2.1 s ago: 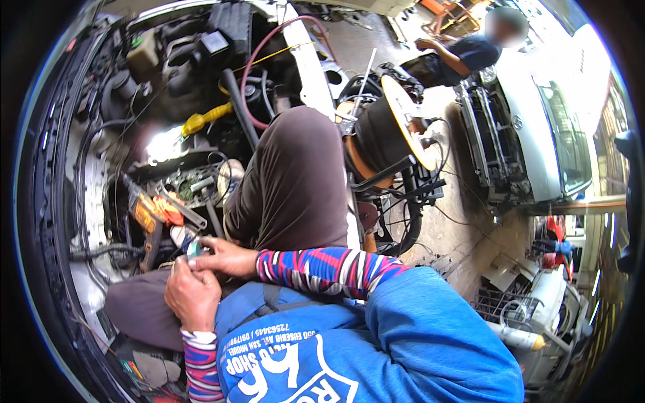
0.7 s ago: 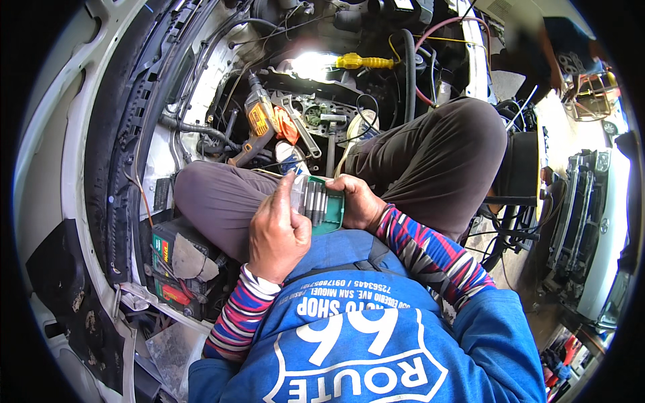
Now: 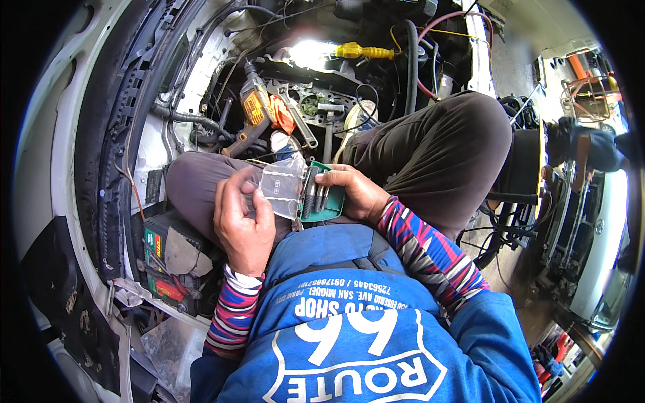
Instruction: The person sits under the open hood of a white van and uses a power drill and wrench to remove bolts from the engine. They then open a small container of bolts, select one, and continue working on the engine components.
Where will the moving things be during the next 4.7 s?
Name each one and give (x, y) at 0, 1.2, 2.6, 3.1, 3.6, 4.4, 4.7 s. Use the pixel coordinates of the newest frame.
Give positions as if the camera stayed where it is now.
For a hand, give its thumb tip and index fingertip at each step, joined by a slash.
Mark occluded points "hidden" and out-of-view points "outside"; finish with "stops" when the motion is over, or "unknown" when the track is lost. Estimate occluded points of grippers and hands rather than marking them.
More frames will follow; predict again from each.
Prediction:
green bit case with clear lid: (310, 193) (312, 195) (324, 197) (308, 190) (309, 182) (310, 178) (306, 183)
thick metal extractor bit: (309, 191) (298, 185) (309, 185) (252, 122) (294, 89) (306, 92) (299, 86)
left hand: (257, 195)/(256, 173) (276, 182)/(280, 178) (304, 194)/(314, 169) (253, 123)/(258, 122) (296, 89)/(292, 91) (301, 95)/(297, 97) (300, 87)/(299, 90)
right hand: (318, 178)/(304, 176) (327, 180)/(307, 175) (329, 191)/(301, 172) (311, 177)/(301, 176) stops

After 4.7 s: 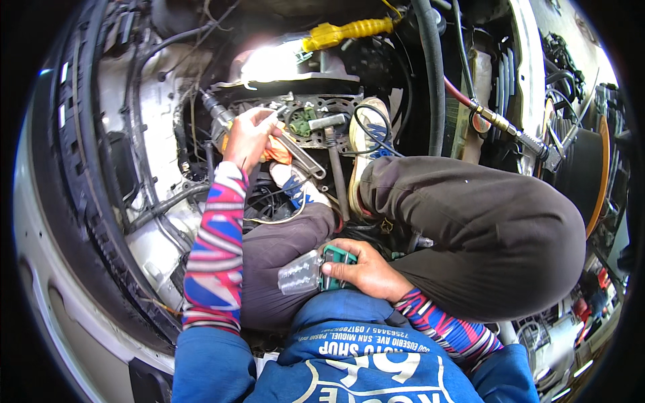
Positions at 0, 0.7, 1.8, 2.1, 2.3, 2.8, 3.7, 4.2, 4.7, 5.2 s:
green bit case with clear lid: (322, 269) (330, 259) (339, 254) (352, 264) (353, 266) (345, 260) (339, 254) (331, 259) (328, 262) (342, 259)
thick metal extractor bit: (274, 113) (295, 273) hidden hidden hidden hidden hidden hidden hidden hidden
slim metal extractor bit: hidden hidden hidden hidden hidden hidden (322, 302) (300, 288) (252, 291) (327, 255)
left hand: (276, 118)/(277, 116) (299, 287)/(293, 276) (349, 271)/(335, 270) (352, 263)/(335, 262) (353, 263)/(336, 261) (339, 273)/(339, 267) (306, 301)/(325, 287) (283, 285)/(293, 271) (262, 281)/(264, 275) (334, 261)/(324, 250)
right hand: (323, 269)/(317, 258) (335, 240)/(318, 239) (350, 212)/(320, 230) (351, 214)/(319, 237) (349, 214)/(318, 243) (356, 214)/(317, 231) (359, 213)/(321, 222) (360, 210)/(320, 229) (356, 213)/(318, 237) (349, 215)/(315, 232)

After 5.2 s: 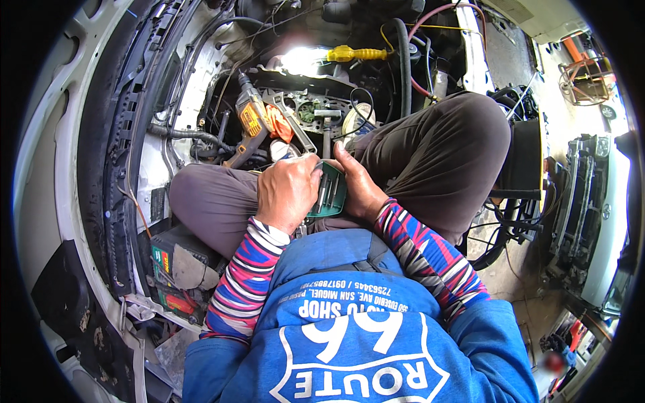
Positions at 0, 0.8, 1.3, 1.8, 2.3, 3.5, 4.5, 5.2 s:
green bit case with clear lid: (324, 190) (322, 197) (313, 190) (311, 187) (319, 185) (325, 192) (164, 272) (161, 272)
slim metal extractor bit: (316, 165) (310, 175) (257, 149) (259, 178) (274, 190) (301, 198) hidden (276, 146)
left hand: (321, 172)/(315, 162) (323, 180)/(315, 178) (268, 149)/(267, 153) (273, 168)/(274, 174) (295, 181)/(295, 179) (315, 200)/(309, 193) (164, 281)/(176, 290) (267, 152)/(262, 128)
right hand: (339, 141)/(306, 166) (340, 140)/(305, 170) (342, 138)/(305, 169) (342, 138)/(310, 164) (323, 172)/(306, 158) (331, 165)/(321, 160) (336, 165)/(330, 166) (289, 144)/(282, 146)

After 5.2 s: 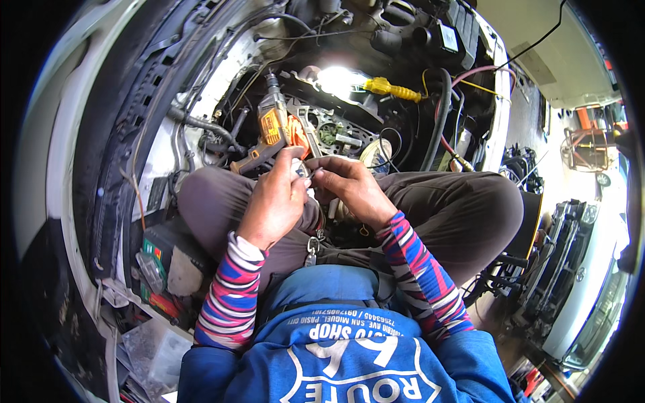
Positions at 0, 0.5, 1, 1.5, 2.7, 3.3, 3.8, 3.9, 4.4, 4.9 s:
slim metal extractor bit: (306, 172) (312, 118) (319, 118) (325, 116) (316, 117) (319, 115) (334, 138) (338, 144) (335, 154) (342, 165)
left hand: (297, 177)/(298, 150) (311, 119)/(303, 130) (315, 117)/(310, 120) (322, 120)/(318, 120) (319, 119)/(315, 118) (311, 111)/(310, 115) (327, 141)/(326, 139) (331, 145)/(330, 143) (328, 153)/(325, 155) (334, 164)/(328, 163)
right hand: (321, 173)/(311, 172) (335, 158)/(333, 157) (331, 173)/(330, 174) (328, 174)/(325, 175) (325, 168)/(323, 171) (325, 168)/(322, 171) (329, 172)/(328, 173) (329, 172)/(327, 173) (336, 159)/(327, 160) (345, 157)/(344, 158)

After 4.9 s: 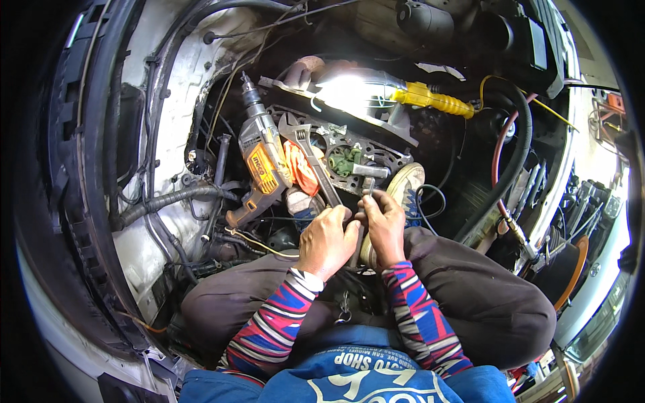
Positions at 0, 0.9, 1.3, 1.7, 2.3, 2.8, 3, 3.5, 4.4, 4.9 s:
yellow and gray power drill: (262, 156) (261, 147) (259, 145) (251, 162) (217, 184) (293, 219) (304, 194) (297, 167) (338, 130) (321, 132)
adjustable wrench: (314, 161) (314, 161) (314, 161) (310, 153) (310, 156) (327, 182) stops
left hand: (353, 221)/(345, 214) (297, 168)/(251, 166) (284, 165)/(250, 169) (265, 182)/(260, 174) (186, 260)/(192, 199) (267, 291)/(252, 214) (260, 270)/(248, 210) (226, 241)/(228, 210) (263, 217)/(261, 201) (261, 216)/(253, 207)
right hand: (366, 197)/(364, 193) (347, 185)/(347, 184) (347, 188)/(349, 186) (311, 174)/(315, 167) (311, 187)/(318, 171) (311, 177)/(279, 171) (330, 154)/(298, 155) (321, 136)/(286, 147) (279, 133)/(294, 127) (275, 119)/(273, 129)

